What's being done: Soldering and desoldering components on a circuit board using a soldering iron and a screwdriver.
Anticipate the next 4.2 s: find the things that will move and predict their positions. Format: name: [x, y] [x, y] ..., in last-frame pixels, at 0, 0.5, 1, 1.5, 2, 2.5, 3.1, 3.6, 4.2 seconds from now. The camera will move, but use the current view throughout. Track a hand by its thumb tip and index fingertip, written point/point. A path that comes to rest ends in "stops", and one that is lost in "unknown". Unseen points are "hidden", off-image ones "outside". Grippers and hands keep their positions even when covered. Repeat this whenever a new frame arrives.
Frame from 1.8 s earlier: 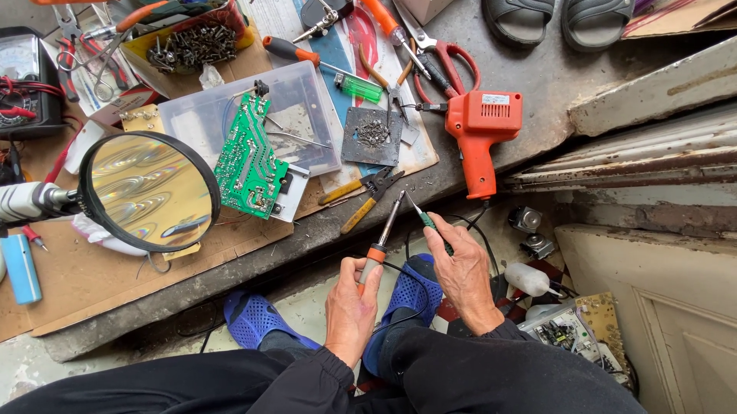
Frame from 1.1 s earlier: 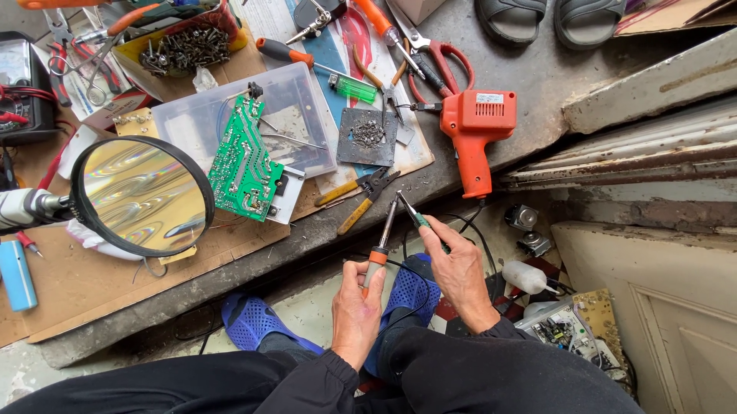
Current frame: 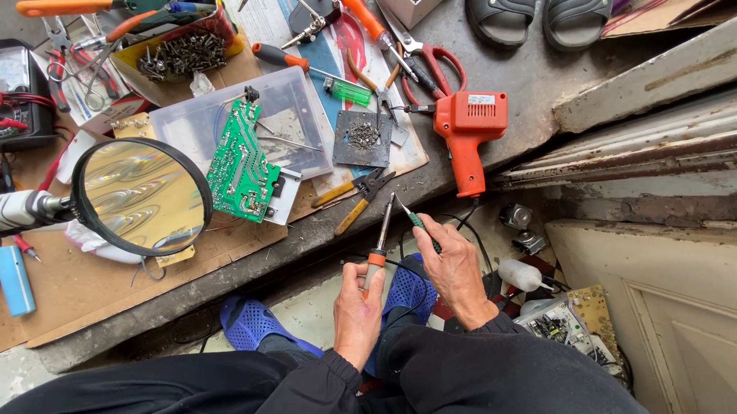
green utility knife: [419, 224] [423, 221] [430, 218] [420, 206] [410, 206] [422, 211] stops
left hand: [379, 272]/[372, 277] [379, 273]/[372, 276] [379, 273]/[371, 276] [381, 273]/[375, 277] [394, 274]/[383, 277] [395, 273]/[385, 276] [394, 274]/[396, 274] stops
right hand: [418, 234]/[419, 215] [424, 230]/[422, 216] [432, 225]/[428, 215] [420, 209]/[414, 212] [408, 210]/[422, 232] [412, 209]/[430, 227] [412, 205]/[435, 227] stops

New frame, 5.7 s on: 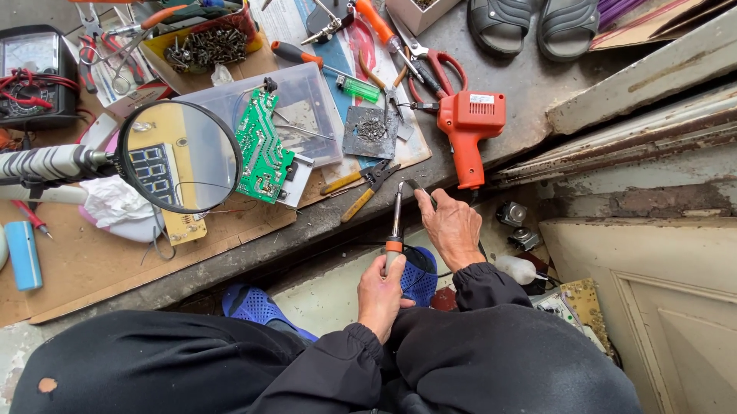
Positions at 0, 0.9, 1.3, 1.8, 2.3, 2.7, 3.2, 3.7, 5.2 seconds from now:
orange and grey soldering iron: [394, 245] [393, 246] [394, 247] [393, 247] [390, 245] [391, 246] [378, 253] stops
left hand: [401, 259]/[396, 259] [402, 258]/[395, 258] [399, 261]/[397, 261] [399, 257]/[403, 257] [398, 259]/[399, 261] [399, 261]/[400, 262] [381, 265]/[383, 280] [381, 264]/[384, 275] [381, 263]/[386, 269]

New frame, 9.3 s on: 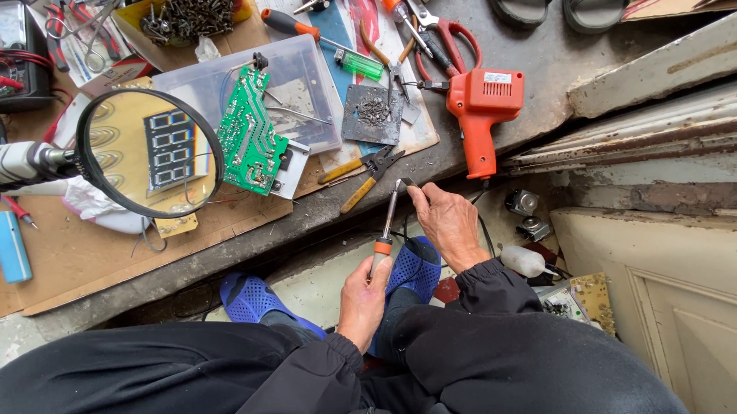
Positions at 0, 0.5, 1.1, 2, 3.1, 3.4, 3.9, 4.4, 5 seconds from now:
left hand: [387, 260]/[392, 264] [386, 260]/[392, 265] [387, 260]/[390, 276] [389, 264]/[394, 267] [394, 264]/[393, 261] [392, 264]/[392, 263] [390, 265]/[396, 269] [377, 254]/[399, 261] [372, 254]/[393, 261]

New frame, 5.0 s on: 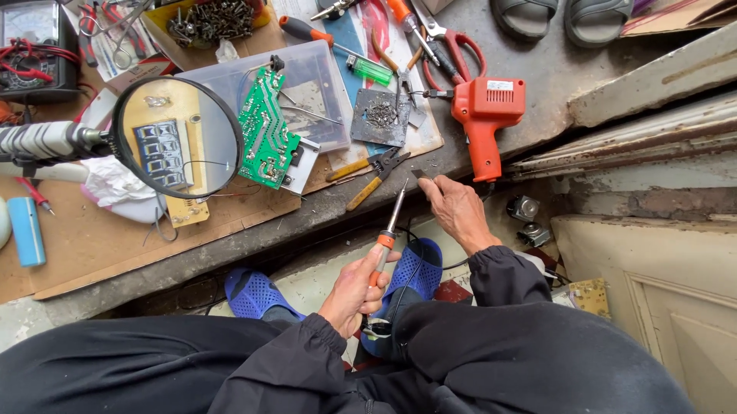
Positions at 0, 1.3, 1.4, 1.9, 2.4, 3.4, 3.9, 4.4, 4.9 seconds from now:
orange and grey soldering iron: [385, 239] [385, 247] [384, 247] [382, 246] [377, 243] [368, 231] [367, 217] [458, 163] [442, 102]
green utility knife: [425, 179] [428, 200] [427, 199] [427, 191] [431, 183] [432, 188] [470, 117] [490, 105] [457, 136]
left hand: [378, 246]/[398, 255] [388, 259]/[380, 256] [389, 260]/[379, 256] [388, 260]/[376, 255] [383, 257]/[368, 252] [366, 251]/[355, 241] [374, 233]/[370, 236] [448, 146]/[472, 156] [406, 100]/[444, 127]
right hand: [422, 182]/[431, 203] [428, 190]/[430, 211] [428, 191]/[432, 211] [430, 186]/[435, 203] [432, 181]/[437, 197] [431, 185]/[437, 201] [469, 133]/[459, 139] [474, 216]/[500, 162] [428, 112]/[440, 84]

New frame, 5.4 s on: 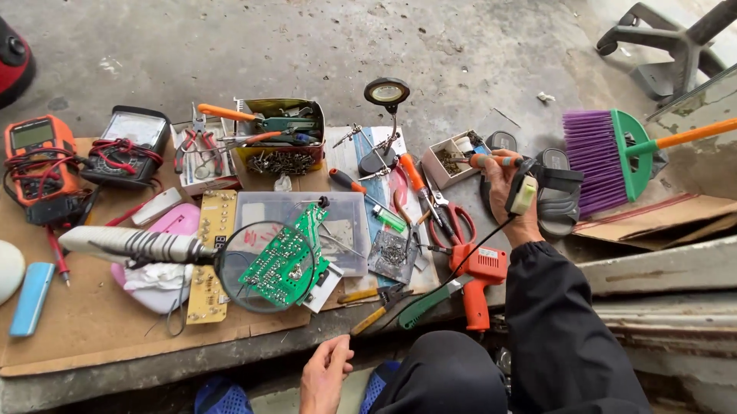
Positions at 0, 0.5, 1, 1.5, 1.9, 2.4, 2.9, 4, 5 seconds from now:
orange and grey soldering iron: [488, 161] [486, 144] [492, 148] [432, 314] [461, 302] [448, 292] [443, 295] [448, 298] [452, 295]
left hand: [343, 341]/[350, 342] [340, 334]/[345, 336] [342, 351]/[347, 354] [369, 401]/[371, 405] [362, 405]/[363, 409] [355, 409]/outside [349, 401]/[350, 406] stops
right hand: [489, 159]/[487, 156] [480, 143]/[474, 149] [489, 145]/[482, 149] [443, 316]/[443, 310] [470, 305]/[473, 298] [454, 297]/[459, 286] [450, 302]/[454, 291] [458, 302]/[460, 296] [463, 299]/[466, 293]

